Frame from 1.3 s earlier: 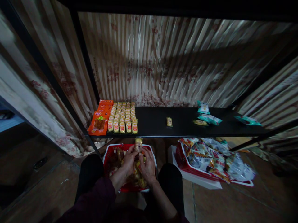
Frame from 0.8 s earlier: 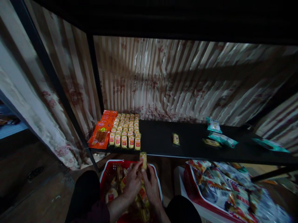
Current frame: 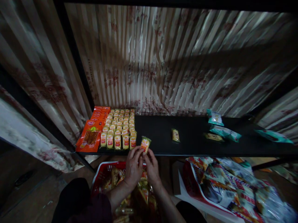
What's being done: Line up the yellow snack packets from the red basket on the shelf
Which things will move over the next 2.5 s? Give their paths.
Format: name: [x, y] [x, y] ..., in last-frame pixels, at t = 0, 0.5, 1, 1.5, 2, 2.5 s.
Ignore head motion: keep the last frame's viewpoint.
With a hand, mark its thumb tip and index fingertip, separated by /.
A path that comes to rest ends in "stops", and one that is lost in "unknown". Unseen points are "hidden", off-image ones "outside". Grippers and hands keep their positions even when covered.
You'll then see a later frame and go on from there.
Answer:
yellow snack packet: [145, 145] [146, 137] [147, 133] [147, 131] stops
left hand: [140, 158]/[145, 151] [143, 149]/[146, 140] [144, 144]/[147, 136] [144, 142]/[147, 133] [146, 140]/[147, 131] [148, 139]/[149, 132]
right hand: [144, 153]/[144, 148] [149, 142]/[148, 139] [147, 138]/[148, 133] [147, 137]/[149, 132] [147, 137]/[150, 131] [150, 133]/[151, 133]

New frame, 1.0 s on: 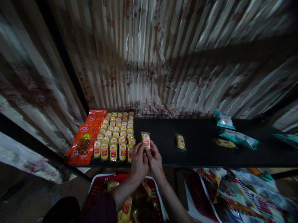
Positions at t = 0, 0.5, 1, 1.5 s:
left hand: [144, 155]/[146, 144] [143, 151]/[147, 140] [145, 148]/[146, 138] [148, 148]/[150, 139]
right hand: [146, 147]/[148, 140] [147, 146]/[150, 138] [147, 145]/[150, 137] [150, 141]/[151, 139]

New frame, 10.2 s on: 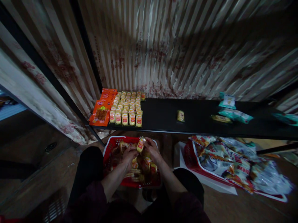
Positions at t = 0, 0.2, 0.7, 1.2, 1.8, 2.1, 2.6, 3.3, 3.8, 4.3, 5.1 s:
left hand: [138, 152]/[136, 149] [140, 149]/[137, 148] [139, 145]/[137, 146] [138, 146]/[137, 145] [140, 146]/[139, 144] [141, 145]/[140, 144] [145, 148]/[143, 143] [141, 147]/[140, 143] [137, 147]/[137, 143] [137, 147]/[136, 145] [143, 151]/[141, 146]
right hand: [143, 141]/[144, 138] [143, 141]/[143, 139] [143, 142]/[142, 136] [144, 143]/[141, 136] [145, 144]/[143, 138] [144, 144]/[143, 138] [143, 144]/[144, 138] [145, 142]/[142, 138] [144, 143]/[141, 139] [143, 143]/[140, 140] [144, 148]/[145, 145]

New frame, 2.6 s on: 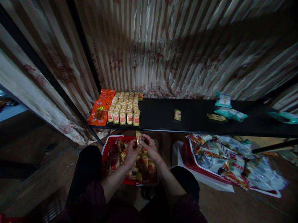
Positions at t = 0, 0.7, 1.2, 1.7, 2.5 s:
left hand: [142, 146]/[140, 142] [138, 145]/[137, 141] [134, 145]/[134, 141] [134, 145]/[134, 143] [140, 148]/[138, 144]
right hand: [140, 142]/[141, 136] [142, 140]/[139, 136] [140, 141]/[138, 137] [139, 141]/[137, 138] [141, 146]/[142, 143]

